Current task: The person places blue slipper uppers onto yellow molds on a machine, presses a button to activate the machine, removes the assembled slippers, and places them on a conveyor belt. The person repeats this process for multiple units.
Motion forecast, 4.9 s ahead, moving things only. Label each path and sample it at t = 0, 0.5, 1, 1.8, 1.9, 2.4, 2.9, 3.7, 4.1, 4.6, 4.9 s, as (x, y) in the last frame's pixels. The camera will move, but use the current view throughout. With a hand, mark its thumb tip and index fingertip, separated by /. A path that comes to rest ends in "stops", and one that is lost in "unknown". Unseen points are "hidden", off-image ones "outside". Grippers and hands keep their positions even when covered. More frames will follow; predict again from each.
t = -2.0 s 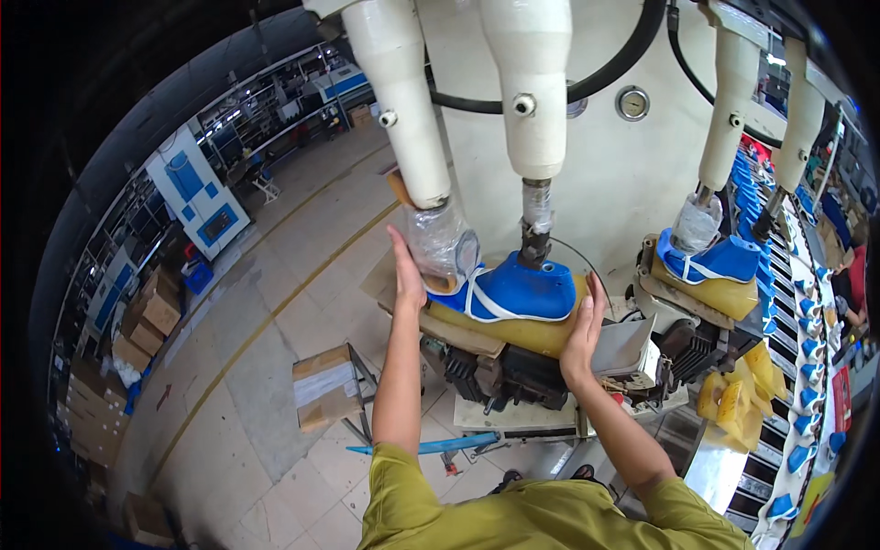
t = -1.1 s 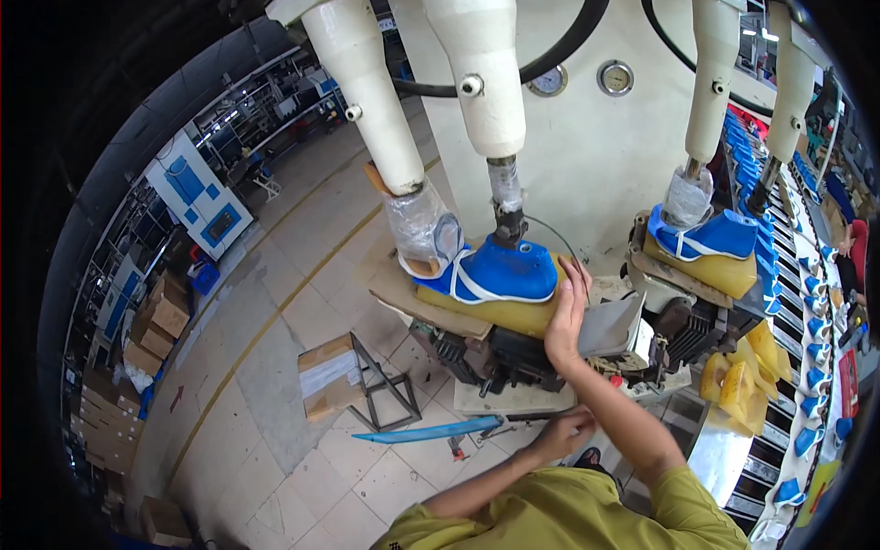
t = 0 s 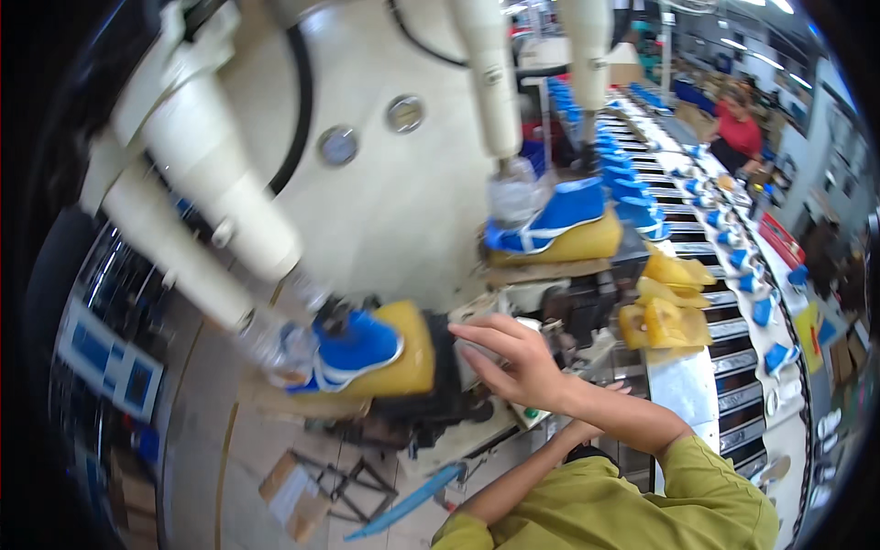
white strappy sandal on blue last: (553, 219) (539, 217) (567, 253) (681, 355) (684, 351) (703, 359) (767, 386) (796, 398) (797, 381) stops
white strappy sandal on blue last: hidden hidden hidden hidden (771, 464) (771, 464) (771, 464) (771, 464) (744, 437) (697, 395) (665, 370)
curved blue plastic toe cover: (498, 236) (498, 236) (539, 227) (767, 278) (743, 350) (681, 420) stops
left hand: (622, 415)/(628, 390) (609, 285)/(609, 277) (538, 245)/(572, 234) (673, 321)/(695, 343) (675, 324)/(699, 346) (702, 331)/(711, 352) (730, 381)/(719, 385) (702, 391)/(689, 399) (699, 388)/(693, 396) (715, 359)/(725, 389) (676, 342)/(690, 373)
right hand: (470, 354)/(459, 334) (575, 201)/(579, 185) (597, 266)/(599, 239) (780, 293)/(780, 297) (755, 356)/(759, 358) (723, 392)/(732, 384) (753, 411)/(754, 413) (774, 429)/(785, 433) (780, 443)/(790, 448) (735, 379)/(720, 384) (677, 427)/(691, 403)

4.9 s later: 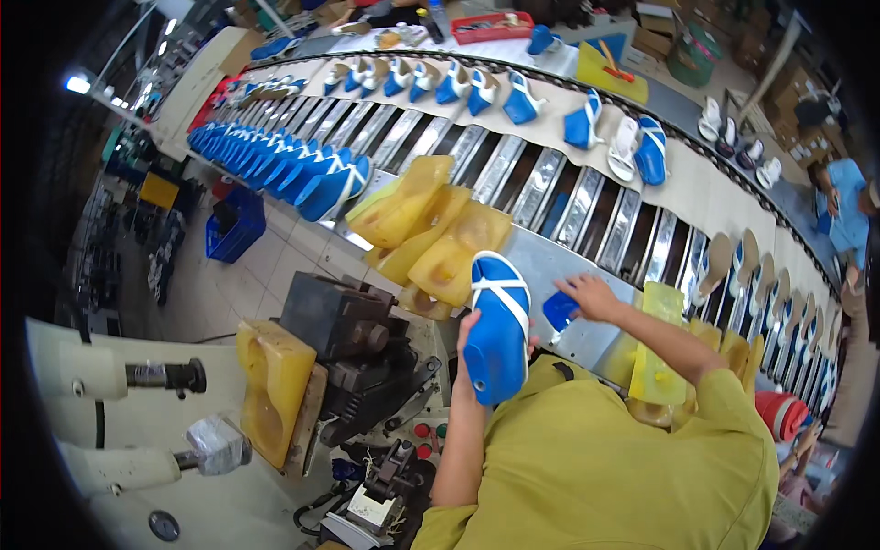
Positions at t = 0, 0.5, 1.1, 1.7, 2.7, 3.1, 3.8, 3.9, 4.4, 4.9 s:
white strappy sandal on blue last: (496, 327) (484, 351) (425, 347) (341, 401) (332, 463) (290, 377) (224, 419) (226, 429) (231, 432) (247, 418)
curved blue plastic toe cover: (560, 309) (452, 264) (350, 286) (219, 373) (229, 471) (251, 467) (235, 459) (239, 464) (252, 469) (258, 469)
left hand: (475, 309)/(523, 307) (475, 348)/(465, 313) (406, 346)/(389, 314) (269, 422)/(214, 342) (238, 494)/(253, 475) (356, 508)/(322, 469) (464, 413)/(462, 403) (470, 410)/(468, 402) (467, 406)/(469, 403) (467, 409)/(458, 407)
right hand: (571, 311)/(560, 281) (484, 246)/(463, 222) (390, 267)/(363, 205) (468, 422)/(414, 338) (478, 420)/(405, 358) (353, 307)/(309, 264) (239, 355)/(225, 331) (238, 370)/(225, 347) (245, 373)/(236, 363) (258, 342)/(248, 328)

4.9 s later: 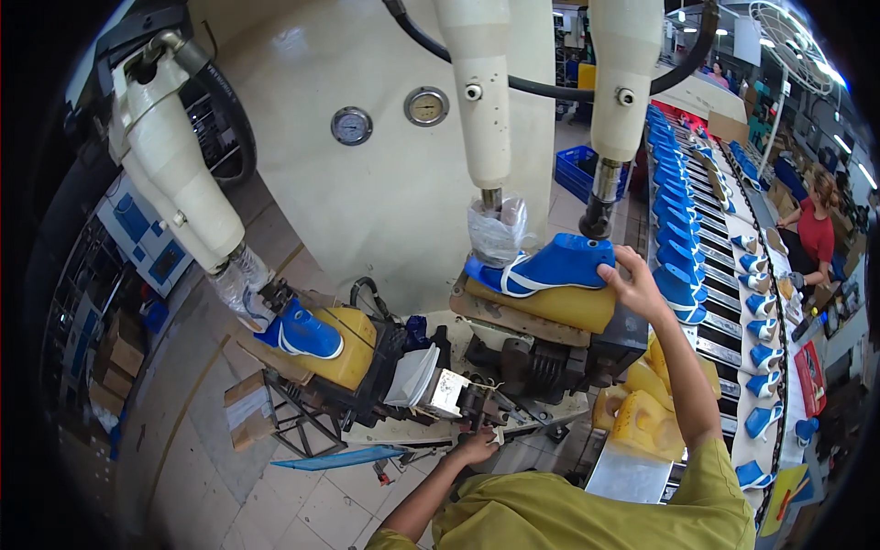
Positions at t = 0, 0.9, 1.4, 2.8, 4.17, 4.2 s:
white strappy sandal on blue last: (303, 334) (303, 334) (303, 334) (314, 435) (684, 526) (684, 532)
curved blue plastic toe cover: (268, 334) (268, 334) (268, 334) (318, 360) (603, 498) (603, 498)
left hand: (499, 444)/(497, 435) (515, 456)/(512, 440) (417, 416)/(425, 402) (297, 371)/(336, 369) (667, 491)/(666, 493) (662, 499)/(663, 491)
right hand: (601, 269)/(602, 254) (619, 253)/(620, 240) (528, 373)/(522, 356) (306, 370)/(331, 332) (665, 543)/(658, 533) (668, 548)/(662, 541)

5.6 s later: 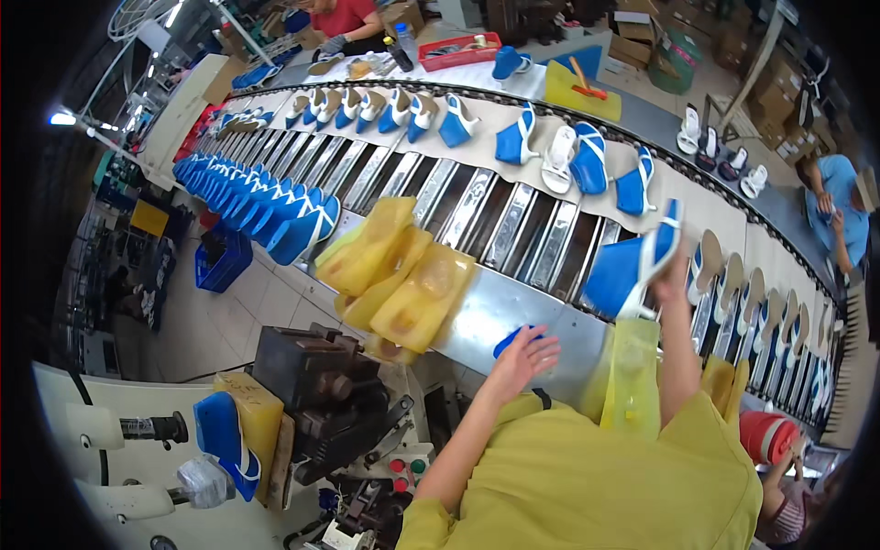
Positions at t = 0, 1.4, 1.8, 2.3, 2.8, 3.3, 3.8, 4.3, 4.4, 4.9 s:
white strappy sandal on blue last: (633, 268) (413, 514) outside outside outside outside outside outside outside outside
curved blue plastic toe cover: (510, 341) (296, 549) outside outside outside outside outside stops
left hand: (526, 328)/(547, 328) (379, 531)/(381, 504) outside outside outside outside outside (458, 464)/(430, 451) (461, 455)/(435, 441) (460, 462)/(436, 448)
right hand: (679, 232)/(657, 227) (309, 500)/(278, 501) outside outside outside outside outside outside outside outside

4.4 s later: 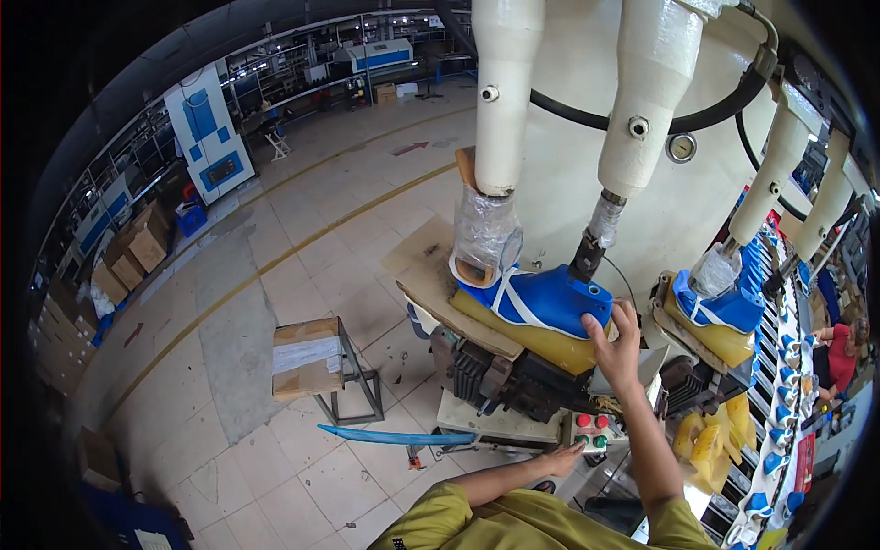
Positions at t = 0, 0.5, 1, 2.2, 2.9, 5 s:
white strappy sandal on blue last: (720, 305) (720, 305) (720, 305) (725, 334) (689, 457) outside
curved blue plastic toe cover: (685, 289) (685, 289) (685, 289) (712, 305) (795, 402) (669, 528)
left hand: (565, 465)/(582, 444) (553, 462)/(572, 442) (600, 480)/(612, 466) (709, 323)/(728, 335) (714, 423)/(722, 454) (668, 540)/(658, 540)
right hand: (586, 317)/(598, 303) (581, 312)/(592, 307) (615, 336)/(619, 315) (742, 359)/(751, 361) (801, 409)/(802, 408) unknown

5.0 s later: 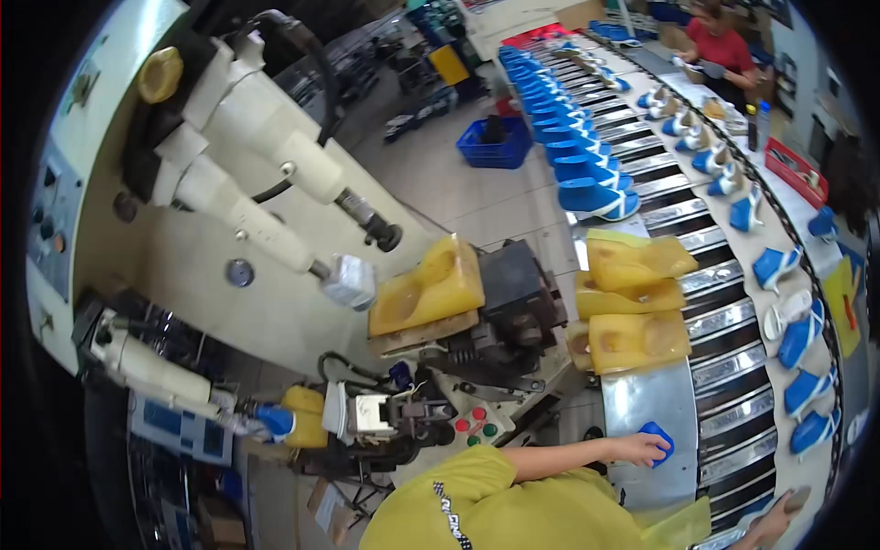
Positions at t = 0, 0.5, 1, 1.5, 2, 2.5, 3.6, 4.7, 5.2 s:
white strappy sandal on blue last: (787, 510) (679, 414) (653, 377) stops
white strappy sandal on blue last: hidden (783, 528) (775, 523) (771, 524) (641, 423) (533, 445) (400, 470) (353, 291) (349, 302)
curved blue plastic toe cover: (656, 441) (656, 441) (656, 441) (656, 441) (656, 441) (653, 420) (432, 370) (361, 304) (351, 327)
left hand: (665, 454)/(668, 449) (664, 367)/(681, 392) (651, 391)/(649, 360) (665, 392)/(667, 384) (647, 394)/(664, 415) (536, 409)/(583, 424) (474, 414)/(512, 402) (519, 448)/(511, 436) (534, 435)/(528, 420)

